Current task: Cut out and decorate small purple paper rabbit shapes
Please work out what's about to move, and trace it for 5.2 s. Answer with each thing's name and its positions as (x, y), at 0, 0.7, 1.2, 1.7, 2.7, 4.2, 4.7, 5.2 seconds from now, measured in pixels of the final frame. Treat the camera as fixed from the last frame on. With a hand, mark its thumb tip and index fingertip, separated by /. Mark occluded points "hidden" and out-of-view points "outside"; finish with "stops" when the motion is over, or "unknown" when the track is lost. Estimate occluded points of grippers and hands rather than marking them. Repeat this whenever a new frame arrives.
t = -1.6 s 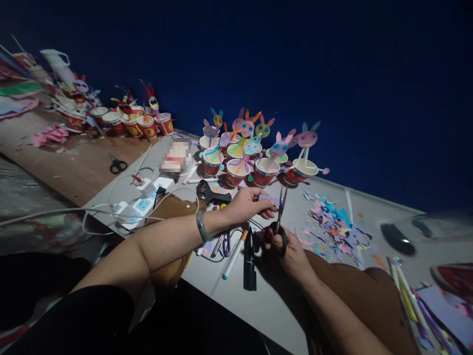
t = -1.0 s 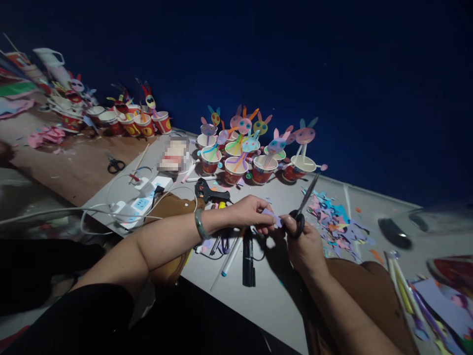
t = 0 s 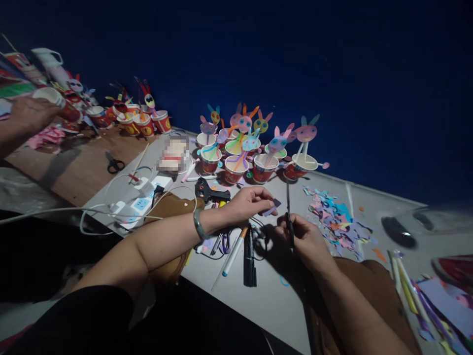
large black-handled scissors: (288, 214) (289, 222) (290, 222) (294, 215) (292, 212) (300, 210) (295, 210) (301, 208)
small purple paper piece: (272, 207) (272, 198) (271, 198) (271, 200) (277, 216) (282, 215) (279, 228) (284, 222)
left hand: (281, 204)/(273, 203) (275, 198)/(273, 197) (274, 200)/(273, 199) (276, 201)/(273, 200) (286, 209)/(274, 209) (281, 213)/(284, 209) (290, 223)/(284, 216) (288, 226)/(285, 221)
right hand: (272, 227)/(282, 229) (282, 236)/(299, 238) (282, 234)/(301, 241) (285, 227)/(297, 238) (275, 224)/(285, 232) (283, 221)/(286, 228) (280, 222)/(284, 228) (286, 216)/(293, 227)

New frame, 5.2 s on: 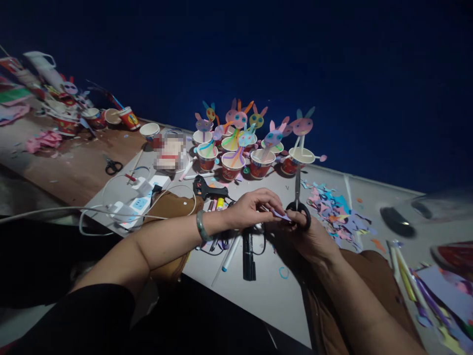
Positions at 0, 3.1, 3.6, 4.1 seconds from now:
large black-handled scissors: (297, 201) (278, 219) stops
small purple paper piece: (281, 216) (260, 175) stops
left hand: (285, 219)/(282, 214) (258, 171)/(257, 179) stops
right hand: (283, 210)/(290, 220) (293, 238)/(276, 243) (297, 241)/(278, 244) (290, 237)/(276, 244)

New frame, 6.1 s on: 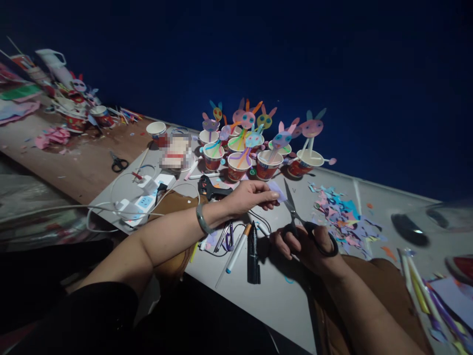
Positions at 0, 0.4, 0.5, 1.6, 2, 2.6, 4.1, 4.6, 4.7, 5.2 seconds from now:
large black-handled scissors: (295, 217) (294, 216) (294, 216) (319, 211) (322, 217) (327, 220) (318, 212) (314, 210) (310, 211) (317, 213)
small purple paper piece: (276, 189) (276, 189) (276, 189) (286, 212) (287, 214) (291, 213) (284, 227) (286, 219) (285, 216) (285, 208)
left hand: (288, 194)/(275, 200) (286, 192)/(274, 197) (287, 194)/(274, 199) (292, 217)/(281, 217) (291, 217)/(283, 212) (293, 219)/(283, 213) (286, 232)/(280, 226) (290, 223)/(281, 221) (290, 218)/(281, 217) (290, 209)/(280, 211)
right hand: (323, 225)/(299, 250) (316, 220)/(304, 250) (317, 220)/(305, 250) (288, 221)/(291, 222) (289, 221)/(296, 225) (292, 221)/(298, 225) (289, 220)/(293, 223) (288, 218)/(292, 224) (286, 219)/(290, 224) (293, 222)/(296, 230)

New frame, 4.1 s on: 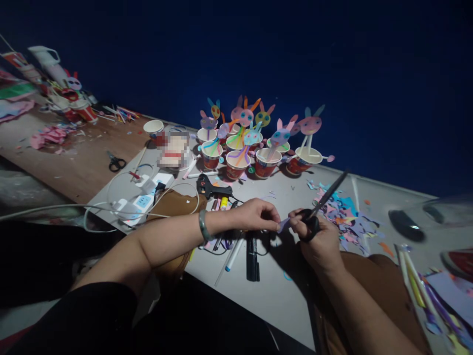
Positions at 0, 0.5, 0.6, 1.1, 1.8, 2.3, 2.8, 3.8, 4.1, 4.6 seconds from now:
large black-handled scissors: (316, 209) (312, 207) (309, 208) (316, 210) (290, 225) (289, 224) stops
small purple paper piece: (283, 225) (285, 216) (283, 213) (284, 206) (269, 176) stops
left hand: (285, 230)/(279, 224) (289, 221)/(280, 218) (288, 216)/(279, 215) (289, 207)/(278, 209) (271, 176)/(266, 182) stops
right hand: (288, 217)/(292, 221) (287, 216)/(291, 222) (285, 217)/(289, 222) (292, 219)/(295, 227) (309, 259)/(284, 257) (306, 258)/(284, 256) (305, 256)/(283, 254) stops

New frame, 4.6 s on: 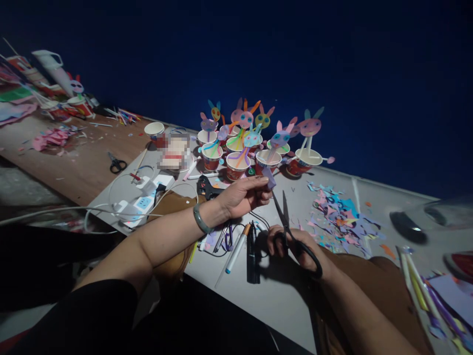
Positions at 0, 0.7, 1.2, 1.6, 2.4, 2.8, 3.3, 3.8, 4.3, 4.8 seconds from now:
large black-handled scissors: (285, 226) (286, 226) (292, 224) (292, 221) (290, 217) (314, 205) (303, 208) (309, 207) (304, 209) (305, 207)
small purple paper piece: (269, 177) (269, 179) (276, 187) (280, 196) (280, 196) (279, 216) (278, 229) (282, 223) stops
left hand: (269, 179)/(266, 184) (272, 180)/(267, 185) (279, 187)/(272, 192) (286, 196)/(276, 200) (285, 198)/(275, 200) (285, 217)/(273, 215) (282, 229)/(277, 225) (286, 231)/(277, 230) (284, 225)/(279, 224) (286, 227)/(279, 224)
right hand: (303, 257)/(284, 256) (303, 257)/(284, 257) (311, 253)/(289, 255) (314, 246)/(289, 253) (307, 232)/(293, 251) (293, 212)/(292, 220) (279, 220)/(284, 222) (286, 215)/(290, 222) (281, 218)/(286, 224) (281, 217)/(287, 222)

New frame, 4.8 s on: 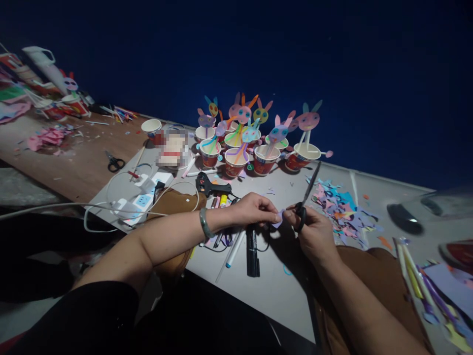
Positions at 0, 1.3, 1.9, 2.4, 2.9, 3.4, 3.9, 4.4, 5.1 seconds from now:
large black-handled scissors: (304, 201) (278, 212) (280, 208) (280, 207) (281, 207) (281, 206) (290, 204) (309, 209) (293, 207)
small purple paper piece: (279, 219) (274, 190) (274, 194) (274, 195) (273, 195) (272, 194) (272, 194) (287, 234) (283, 218)
left hand: (285, 221)/(278, 219) (279, 191)/(269, 194) (277, 193)/(271, 196) (280, 191)/(271, 195) (282, 190)/(270, 193) (280, 190)/(270, 193) (283, 193)/(271, 195) (293, 233)/(287, 234) (284, 224)/(278, 219)
right hand: (280, 211)/(286, 216) (266, 225)/(274, 226) (269, 221)/(278, 227) (271, 219)/(279, 228) (277, 219)/(279, 227) (276, 218)/(283, 229) (281, 211)/(289, 226) (294, 228)/(286, 224) (278, 219)/(287, 223)

